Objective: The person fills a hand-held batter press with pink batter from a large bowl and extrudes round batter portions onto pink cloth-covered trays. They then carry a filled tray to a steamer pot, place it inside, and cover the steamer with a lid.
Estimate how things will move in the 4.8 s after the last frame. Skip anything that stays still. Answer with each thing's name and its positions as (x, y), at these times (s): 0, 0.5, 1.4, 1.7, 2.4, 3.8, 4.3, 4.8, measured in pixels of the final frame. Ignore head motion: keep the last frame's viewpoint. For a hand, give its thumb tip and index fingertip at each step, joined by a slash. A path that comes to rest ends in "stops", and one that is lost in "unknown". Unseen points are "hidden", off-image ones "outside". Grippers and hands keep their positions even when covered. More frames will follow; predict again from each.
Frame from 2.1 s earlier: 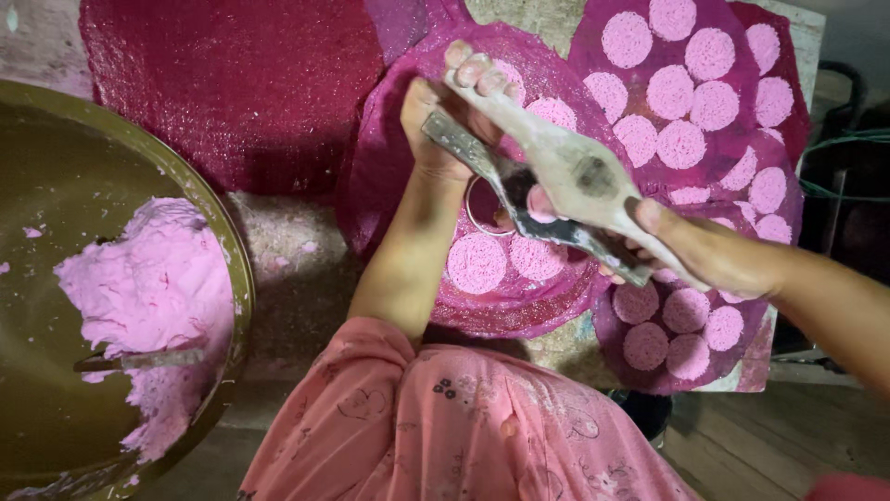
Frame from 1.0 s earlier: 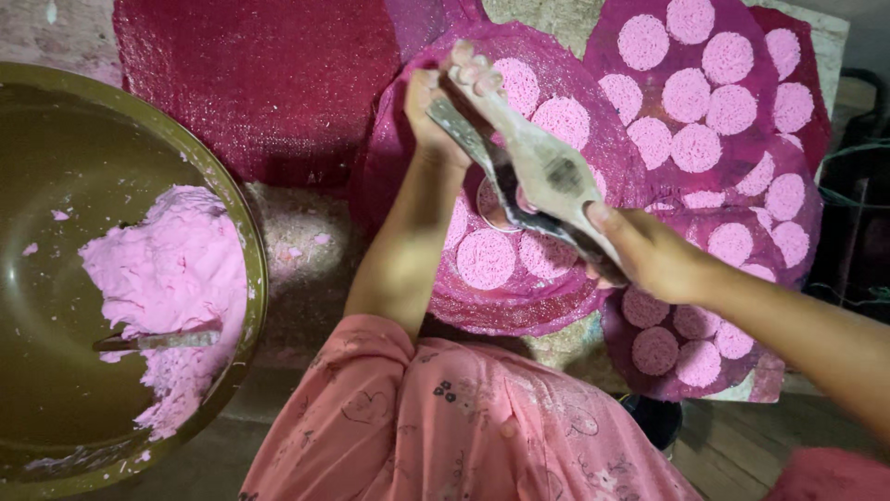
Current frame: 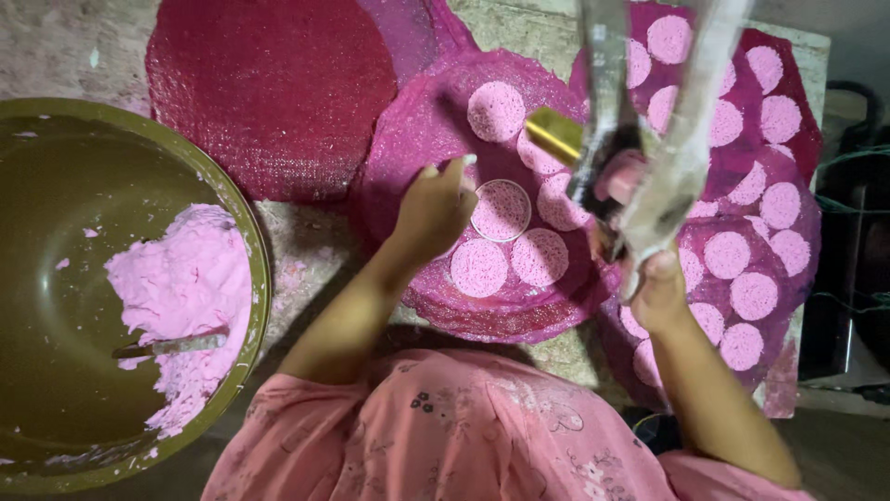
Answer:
hand-held batter press: (640, 174) (702, 212) (583, 189) (502, 149) (480, 124) (582, 82) (718, 183) (542, 258)
white ring mold: (499, 210) (504, 212) (457, 173) (446, 172) (446, 172) (456, 167) (439, 103) (436, 101)
left hand: (466, 190)/(468, 158) (506, 250)/(497, 158) (463, 126)/(477, 93) (345, 39)/(399, 64) (358, 44)/(388, 63) (469, 191)/(445, 112) (451, 143)/(425, 51) (500, 324)/(562, 238)
right hand: (667, 263)/(621, 215) (714, 302)/(673, 245) (636, 256)/(582, 247) (563, 168)/(568, 220) (520, 140)/(538, 152) (627, 152)/(575, 165) (728, 253)/(674, 229) (580, 345)/(596, 295)

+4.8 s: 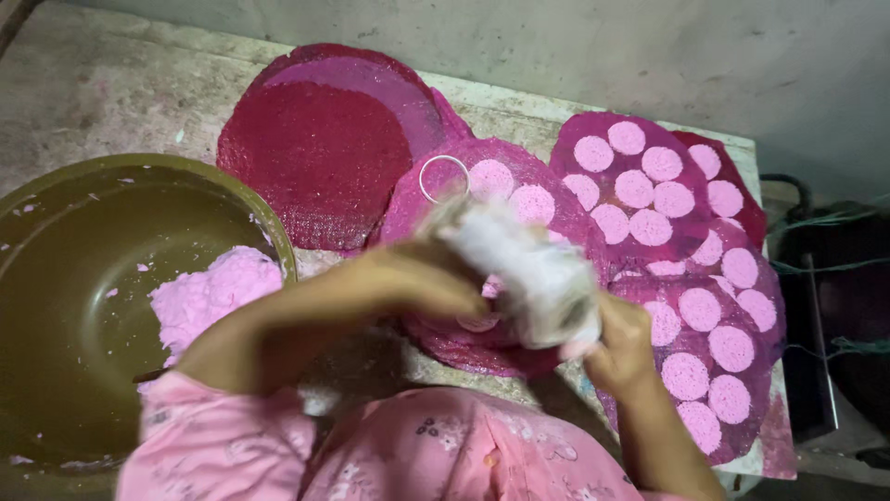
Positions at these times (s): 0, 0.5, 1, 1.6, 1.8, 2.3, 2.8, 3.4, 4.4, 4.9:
hand-held batter press: (526, 276) outside (89, 398) outside outside outside (85, 351) (80, 343) (48, 345) outside
metal batter spatula: (147, 376) (147, 376) hidden hidden hidden (120, 384) hidden hidden hidden outside
left hand: (492, 332)/(539, 255) (302, 483)/(329, 459) (70, 424)/(112, 404) (29, 385)/(9, 382) (14, 386)/outside outside (123, 346)/(97, 307) (119, 348)/(85, 307) (97, 350)/(20, 297) (17, 349)/outside
right hand: (560, 346)/(573, 314) outside/(409, 450) (161, 258)/(128, 263) (196, 333)/(194, 321) (225, 352)/(233, 342) (167, 375)/(162, 374) (106, 375)/(71, 355) (97, 371)/(66, 356) (32, 372)/(21, 353) (6, 365)/outside

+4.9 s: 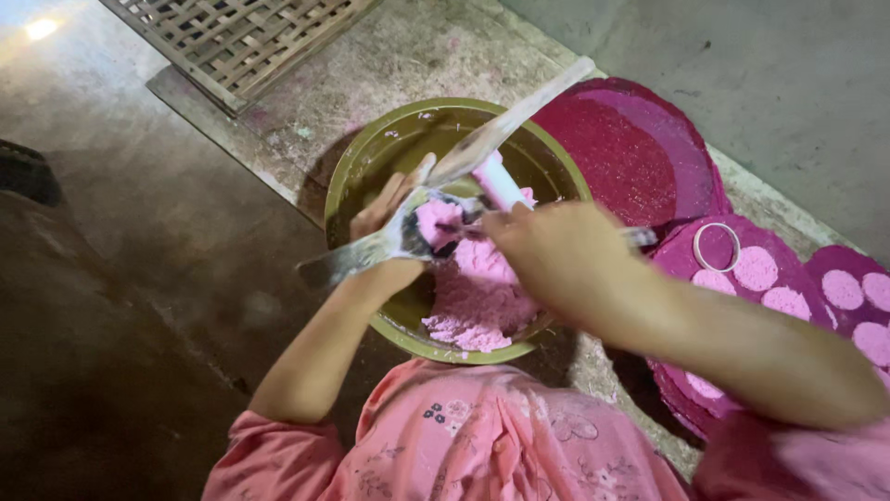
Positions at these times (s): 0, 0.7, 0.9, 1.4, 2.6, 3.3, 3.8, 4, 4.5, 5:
hand-held batter press: (431, 216) (395, 184) (413, 186) (419, 192) (653, 344) (779, 396) outside (883, 434) (861, 420) (828, 398)
white ring mold: (716, 246) (716, 246) (716, 246) (716, 246) (716, 246) (716, 246) (716, 246) (716, 246) (664, 325) (674, 329)
metal batter spatula: (470, 228) (455, 251) (480, 223) (515, 210) hidden (498, 307) stops
pink cloth-covered tray: (737, 306) (737, 306) (737, 306) (737, 306) (737, 306) (737, 306) (707, 334) (722, 334) (762, 332) (762, 332)
left hand: (440, 230)/(431, 174) (411, 206)/(382, 163) (419, 208)/(405, 178) (401, 244)/(409, 231) (611, 375)/(617, 339) (732, 392)/(759, 370) (630, 268)/(628, 256) (643, 345)/(620, 311) (666, 365)/(676, 287) (688, 364)/(679, 281)
right hand: (515, 250)/(497, 224) (492, 279)/(476, 245) (491, 249)/(482, 222) (537, 234)/(522, 201) (797, 367)/(848, 280) outside/(762, 423) outside/(819, 455) (826, 493)/(812, 438) (809, 485)/(811, 429) (808, 477)/(783, 416)

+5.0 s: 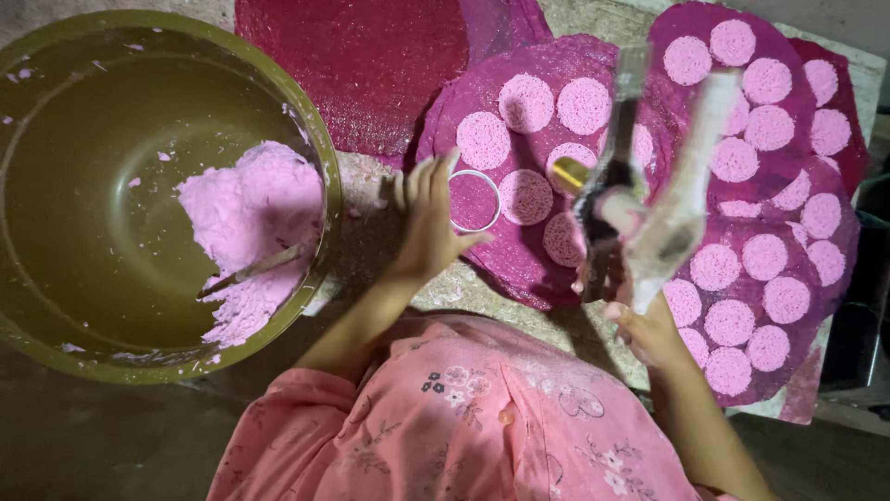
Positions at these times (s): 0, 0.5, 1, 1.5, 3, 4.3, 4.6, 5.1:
hand-held batter press: (637, 212) (551, 192) (514, 172) (492, 156) (668, 203) (557, 187) (516, 169) (494, 164)
left hand: (499, 231)/(451, 143) (435, 114)/(462, 76) (397, 106)/(414, 95) (372, 70)/(397, 71) (499, 241)/(457, 165) (425, 133)/(415, 87) (347, 87)/(410, 103) (360, 104)/(394, 126)
right hand: (615, 310)/(609, 242) (629, 195)/(584, 222) (576, 179)/(564, 232) (550, 182)/(539, 217) (698, 274)/(648, 231) (625, 222)/(576, 233) (574, 168)/(571, 221) (543, 170)/(571, 204)

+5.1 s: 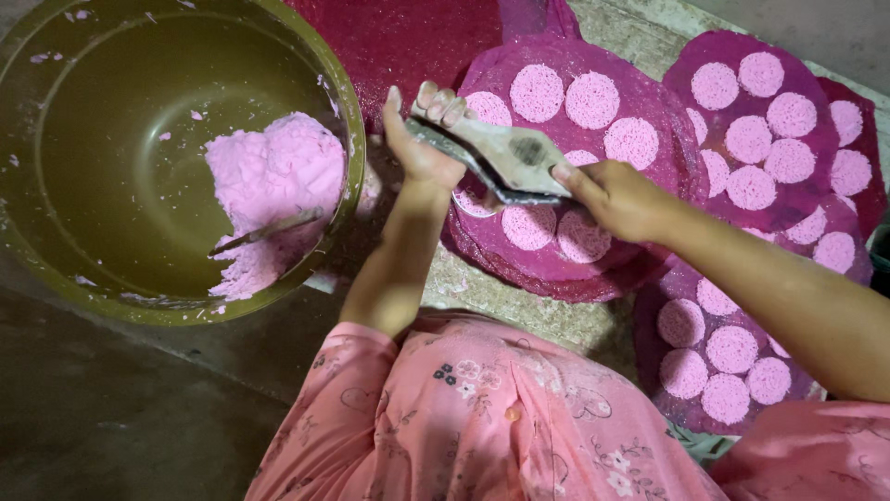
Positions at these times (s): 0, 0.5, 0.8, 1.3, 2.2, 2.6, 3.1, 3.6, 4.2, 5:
hand-held batter press: (512, 160) (489, 148) (506, 143) (508, 137) (606, 154) (618, 159) (634, 175) (631, 176) (645, 192) (654, 195)
left hand: (389, 87)/(419, 111) (363, 58)/(397, 91) (389, 61)/(420, 88) (396, 55)/(437, 76) (459, 213)/(453, 188) (467, 206)/(462, 199) (477, 186)/(471, 177) (467, 213)/(462, 200) (463, 177)/(462, 174) (507, 217)/(476, 133)
right hand: (559, 171)/(583, 210) (533, 167)/(539, 189) (556, 156)/(559, 182) (559, 152)/(560, 177) (632, 210)/(588, 214) (641, 222)/(594, 230) (650, 235)/(600, 232) (646, 236)/(594, 225) (655, 251)/(604, 237) (661, 257)/(610, 255)

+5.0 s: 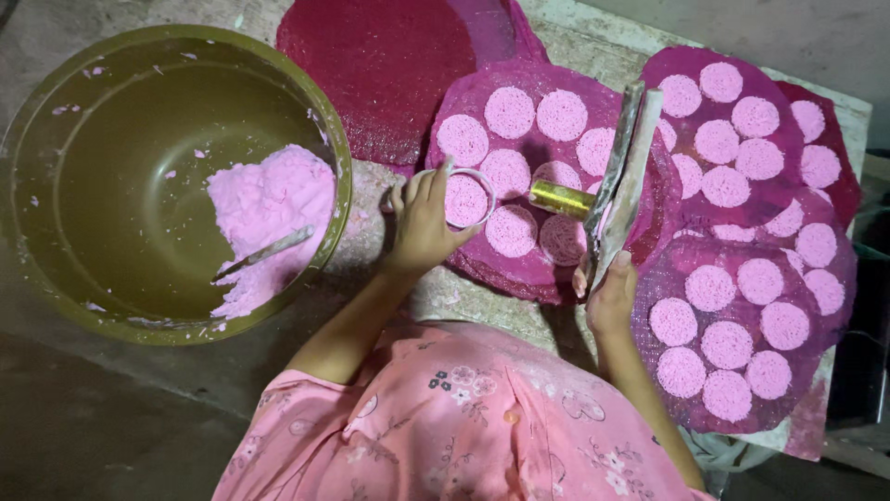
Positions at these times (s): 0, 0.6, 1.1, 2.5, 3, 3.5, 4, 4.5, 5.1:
hand-held batter press: (615, 195) (378, 46) (367, 56) stops
white ring mold: (466, 199) (399, 283) (377, 274) hidden hidden hidden hidden hidden hidden
left hand: (484, 228)/(447, 151) (398, 312)/(383, 248) (376, 308)/(369, 243) unknown
right hand: (631, 254)/(586, 258) (347, 76)/(374, 60) (446, 188)/(457, 170) outside outside outside outside outside outside

